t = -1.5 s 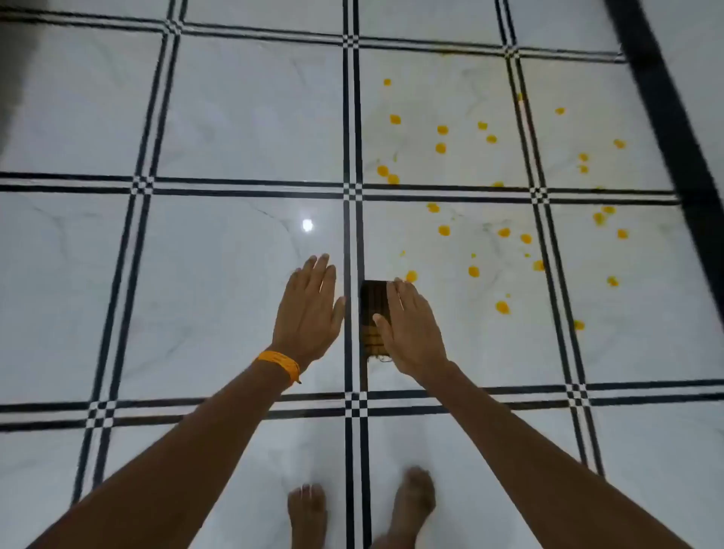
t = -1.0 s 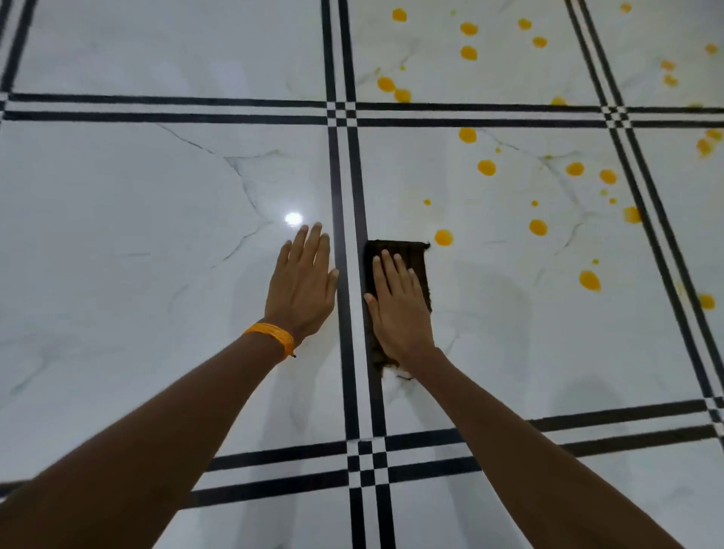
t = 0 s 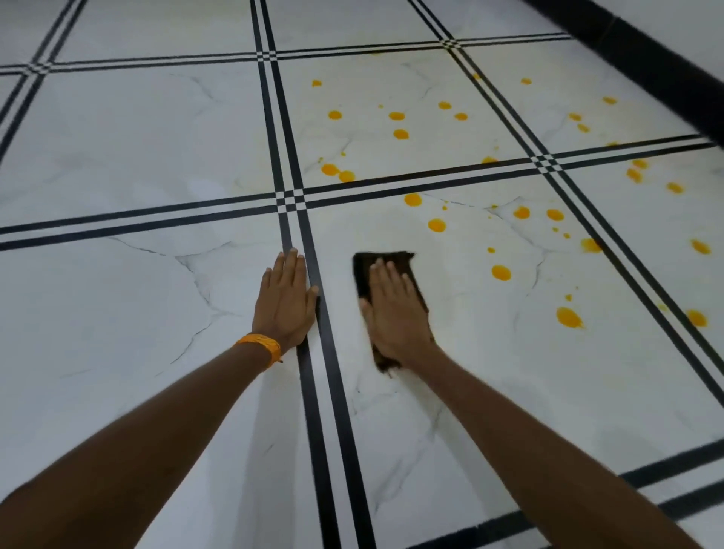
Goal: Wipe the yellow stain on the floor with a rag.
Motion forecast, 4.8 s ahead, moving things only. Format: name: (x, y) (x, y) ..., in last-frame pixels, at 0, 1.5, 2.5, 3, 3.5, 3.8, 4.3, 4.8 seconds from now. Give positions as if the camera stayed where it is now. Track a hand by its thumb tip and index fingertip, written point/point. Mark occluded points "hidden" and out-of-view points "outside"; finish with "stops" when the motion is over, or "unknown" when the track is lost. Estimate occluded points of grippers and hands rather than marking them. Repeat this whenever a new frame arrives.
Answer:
brown plaid rag: (391, 309) (578, 352) (550, 348) (606, 415) (592, 369) (590, 369) (593, 320) (574, 307)
left hand: (311, 284)/(298, 255) (392, 293)/(372, 262) (419, 279)/(400, 246) (451, 300)/(422, 264) (463, 301)/(432, 266) (458, 299)/(428, 267) (463, 303)/(430, 271) (461, 300)/(435, 263)
right hand: (367, 295)/(381, 266) (552, 330)/(576, 310) (527, 326)/(549, 306) (579, 400)/(593, 361) (597, 332)/(610, 309) (594, 333)/(604, 333) (596, 368)/(581, 346) (564, 285)/(579, 268)

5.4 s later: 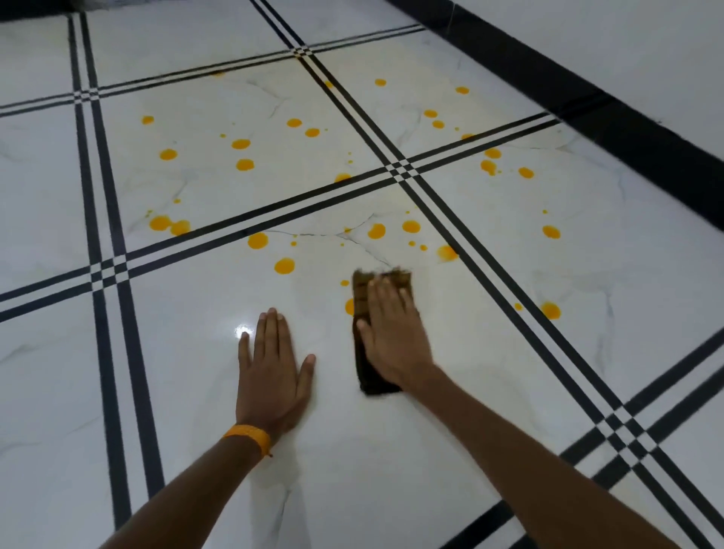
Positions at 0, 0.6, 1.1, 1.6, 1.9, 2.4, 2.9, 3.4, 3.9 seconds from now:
brown plaid rag: (385, 332) (392, 312) (356, 332) (509, 378) (535, 326) (500, 315) (516, 312) (548, 268) (559, 260)
left hand: (308, 356)/(277, 319) (304, 352)/(275, 316) (302, 356)/(273, 321) (400, 313)/(368, 277) (400, 308)/(373, 267) (403, 301)/(380, 260) stops
right hand: (365, 319)/(380, 288) (375, 300)/(385, 266) (334, 320)/(343, 284) (487, 360)/(497, 322) (518, 305)/(542, 286) (479, 308)/(482, 273) (494, 304)/(498, 269) (529, 261)/(534, 232) (535, 256)/(538, 224)

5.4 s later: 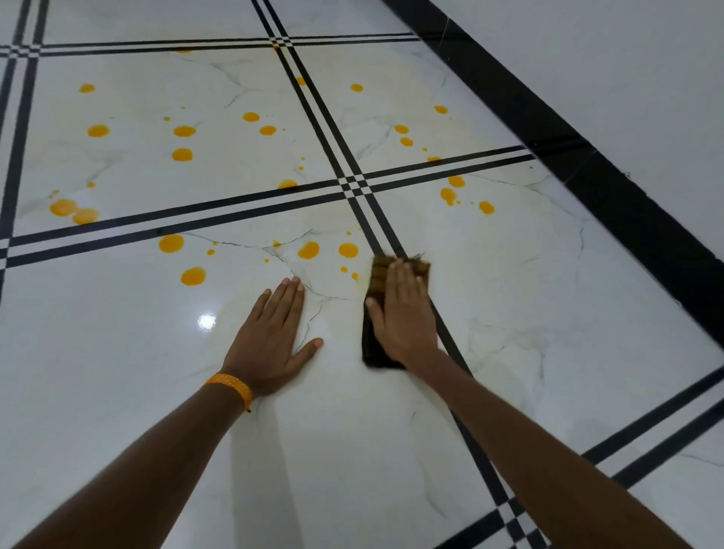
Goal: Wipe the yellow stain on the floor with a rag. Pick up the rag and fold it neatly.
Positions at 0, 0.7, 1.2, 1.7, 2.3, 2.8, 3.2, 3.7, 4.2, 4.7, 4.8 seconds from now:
brown plaid rag: (396, 311) (408, 305) (356, 329) (437, 338) (506, 324) (426, 349) (426, 348) (429, 351) (436, 303) (467, 303) (464, 290)
left hand: (317, 335)/(298, 286) (319, 332)/(301, 283) (316, 334)/(288, 284) (321, 332)/(291, 282) (320, 334)/(291, 285) (321, 336)/(286, 288) (352, 309)/(323, 296) (378, 310)/(366, 314) (410, 229)/(433, 249) (482, 279)/(473, 260) (481, 250)/(476, 245)
right hand: (374, 297)/(400, 269) (382, 292)/(400, 257) (334, 330)/(339, 286) (418, 332)/(424, 290) (484, 304)/(510, 279) (454, 318)/(445, 311) (447, 314)/(448, 310) (441, 303)/(439, 304) (400, 287)/(406, 258) (462, 203)/(480, 201) (468, 196)/(533, 215)

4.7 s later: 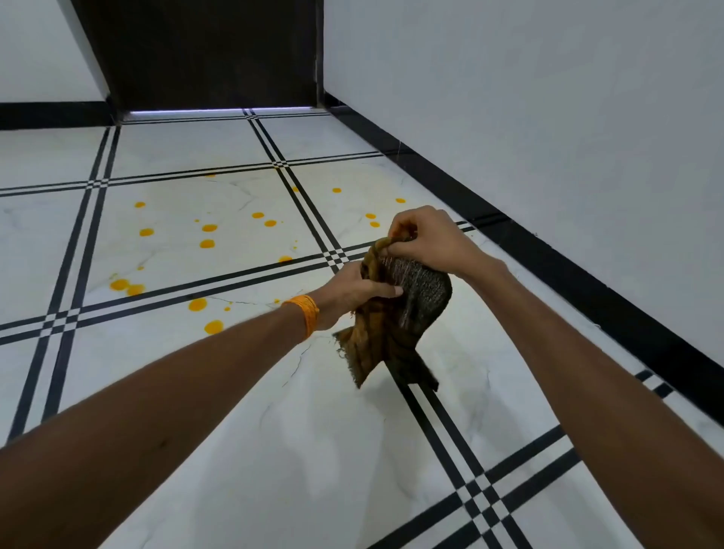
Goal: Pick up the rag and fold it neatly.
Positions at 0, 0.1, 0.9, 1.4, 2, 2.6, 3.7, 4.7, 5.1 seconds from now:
brown plaid rag: (395, 311) (392, 303) (385, 294) (372, 312) (367, 301) (363, 289) (377, 269) (365, 283) (374, 255)
left hand: (400, 294)/(398, 286) (397, 277)/(397, 276) (384, 272)/(395, 267) (362, 260)/(378, 276) (338, 273)/(344, 268) (297, 265)/(325, 262) (317, 232)/(340, 243) (334, 272)/(343, 265) (319, 254)/(329, 237)
right hand: (381, 251)/(392, 250) (385, 247)/(424, 255) (401, 276)/(393, 302) (395, 267)/(382, 273) (410, 285)/(413, 273) (419, 254)/(420, 243) (434, 223)/(393, 243) (404, 264)/(394, 255) (411, 267)/(401, 243)

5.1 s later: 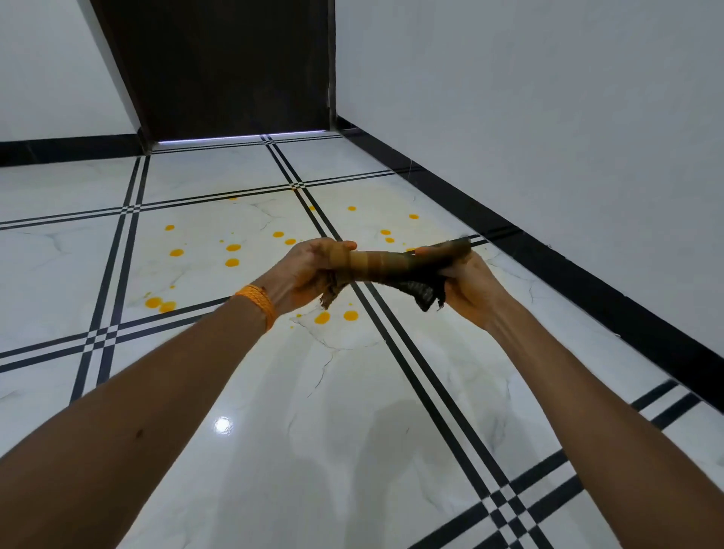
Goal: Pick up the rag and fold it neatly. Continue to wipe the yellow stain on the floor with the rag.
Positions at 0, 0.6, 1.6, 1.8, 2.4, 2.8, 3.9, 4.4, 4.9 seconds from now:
brown plaid rag: (395, 269) (385, 294) (376, 316) (370, 313) (326, 232) outside outside (98, 292) (145, 349)
left hand: (343, 269)/(353, 253) (350, 290)/(348, 294) (378, 296)/(372, 285) (374, 295)/(366, 279) (309, 217)/(310, 212) outside outside (73, 285)/(95, 278) (95, 308)/(104, 305)
right hand: (430, 280)/(420, 258) (426, 264)/(407, 258) (386, 292)/(366, 307) (375, 299)/(368, 302) (322, 215)/(318, 212) outside outside (101, 294)/(120, 284) (138, 343)/(162, 323)

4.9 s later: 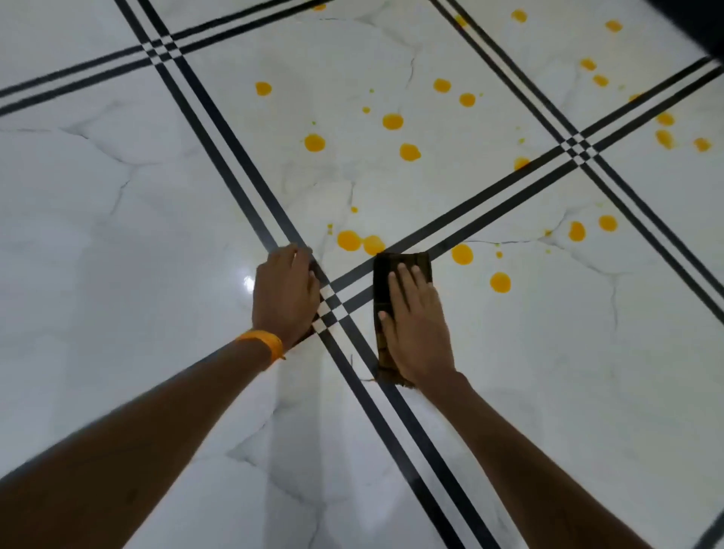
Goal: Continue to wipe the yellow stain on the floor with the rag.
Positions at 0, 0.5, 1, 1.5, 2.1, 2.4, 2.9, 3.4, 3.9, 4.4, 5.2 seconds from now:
brown plaid rag: (404, 318) (381, 256) (386, 250) (390, 214) (319, 227) (430, 230) (456, 260) (462, 259) (468, 260) (531, 263) (592, 278)
left hand: (307, 274)/(307, 263) (293, 237)/(278, 205) (266, 203)/(254, 172) (262, 204)/(253, 173) (259, 203)/(252, 173) (258, 202)/(251, 173) (336, 224)/(329, 191) (394, 220)/(388, 185) (396, 218)/(393, 181) (394, 220)/(390, 183) (485, 199)/(485, 166)
right hand: (389, 311)/(399, 276) (357, 248)/(372, 217) (365, 239)/(379, 207) (368, 196)/(391, 173) (292, 219)/(311, 188) (407, 216)/(427, 191) (434, 245)/(454, 217) (440, 250)/(457, 221) (454, 255)/(460, 222) (511, 249)/(524, 223) (575, 266)/(589, 239)

